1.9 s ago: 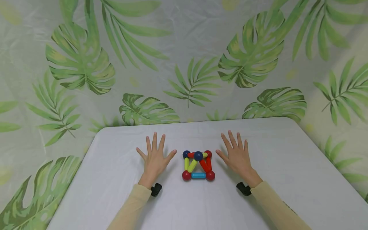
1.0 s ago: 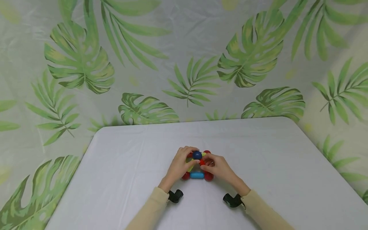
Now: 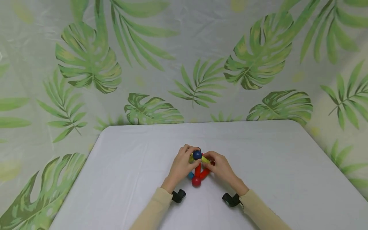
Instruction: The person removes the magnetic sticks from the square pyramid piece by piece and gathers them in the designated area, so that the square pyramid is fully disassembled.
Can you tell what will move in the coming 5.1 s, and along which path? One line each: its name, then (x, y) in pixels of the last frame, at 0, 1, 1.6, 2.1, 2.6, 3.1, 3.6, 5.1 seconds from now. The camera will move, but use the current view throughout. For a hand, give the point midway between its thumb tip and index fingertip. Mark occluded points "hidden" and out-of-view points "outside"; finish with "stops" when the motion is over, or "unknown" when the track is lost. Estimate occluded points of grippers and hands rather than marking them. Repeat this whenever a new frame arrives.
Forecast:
blue magnetic ball: (197, 155) (199, 155) (198, 158) (196, 154) (188, 142) (190, 138) stops
blue magnetic ball: hidden (213, 164) (211, 180) (211, 185) stops
red magnetic ball: (197, 181) hidden hidden hidden (188, 161) stops
red magnetic ball: (212, 163) (200, 189) (190, 190) (188, 192) (188, 184) stops
light blue magnetic stick: (190, 176) hidden hidden (194, 165) (198, 161) stops
red magnetic stick: (198, 170) hidden (189, 169) (189, 170) (191, 165) (191, 165) (191, 165) (163, 142)
yellow magnetic stick: (206, 160) (198, 175) (193, 178) (191, 180) (193, 174) stops
yellow magnetic stick: (191, 158) hidden hidden (201, 164) (203, 164) (207, 161) stops
red magnetic stick: hidden (206, 160) (206, 168) (207, 172) (211, 170) stops
red magnetic stick: (205, 173) (189, 182) (185, 179) (184, 181) (188, 172) stops
red magnetic stick: hidden (206, 177) (201, 185) (199, 188) (200, 183) stops
left hand: (202, 154) (206, 155) (203, 157) (199, 152) (192, 141) (193, 137) (191, 138) (171, 140)

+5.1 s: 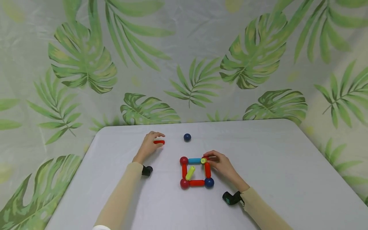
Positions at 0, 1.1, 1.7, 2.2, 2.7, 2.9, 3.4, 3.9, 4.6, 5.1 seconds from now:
yellow magnetic stick: (190, 173) (159, 148) (158, 145) stops
yellow magnetic stick: (204, 160) (204, 160) (204, 160) (197, 159) (160, 150) stops
red magnetic stick: (208, 170) (208, 170) (208, 170) (208, 170) (208, 170) (208, 170) (208, 170) (195, 172) (159, 152) (158, 151)
left hand: (168, 141) (161, 147) (183, 149) (196, 157) (160, 148) (157, 148) (196, 160) (197, 171) (158, 150) (187, 160)

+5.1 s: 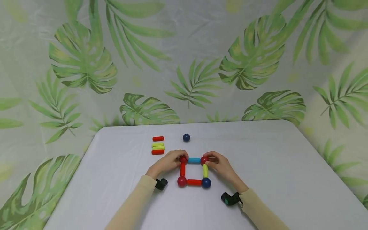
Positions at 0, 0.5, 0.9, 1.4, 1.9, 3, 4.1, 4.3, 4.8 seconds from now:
red magnetic ball: (183, 160) (181, 146) (179, 140) stops
red magnetic ball: (182, 181) (182, 181) (182, 181) (182, 181) (182, 181) (182, 181) (183, 182) (181, 180) (182, 155)
light blue magnetic stick: (194, 160) (194, 160) (194, 160) (194, 161) (170, 156) (159, 153) stops
red magnetic stick: (182, 170) (182, 170) (182, 170) (182, 170) (182, 170) (180, 170) (159, 157) stops
left hand: (187, 160) (184, 146) (183, 138) (196, 160) (173, 155) (184, 168) (187, 182) (188, 182) (187, 156)

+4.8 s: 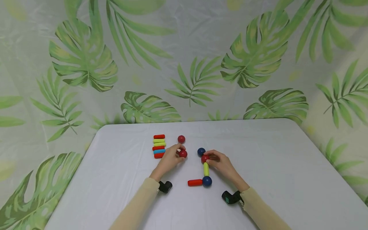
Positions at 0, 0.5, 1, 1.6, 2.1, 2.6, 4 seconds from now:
blue magnetic ball: (207, 181) (207, 181) (207, 181) (205, 181) (187, 170) (182, 156) (182, 149)
red magnetic stick: (195, 183) (195, 183) (194, 181) (160, 159) stops
yellow magnetic stick: (206, 169) (206, 169) (206, 169) (205, 169) (198, 167) (196, 167) (183, 165)

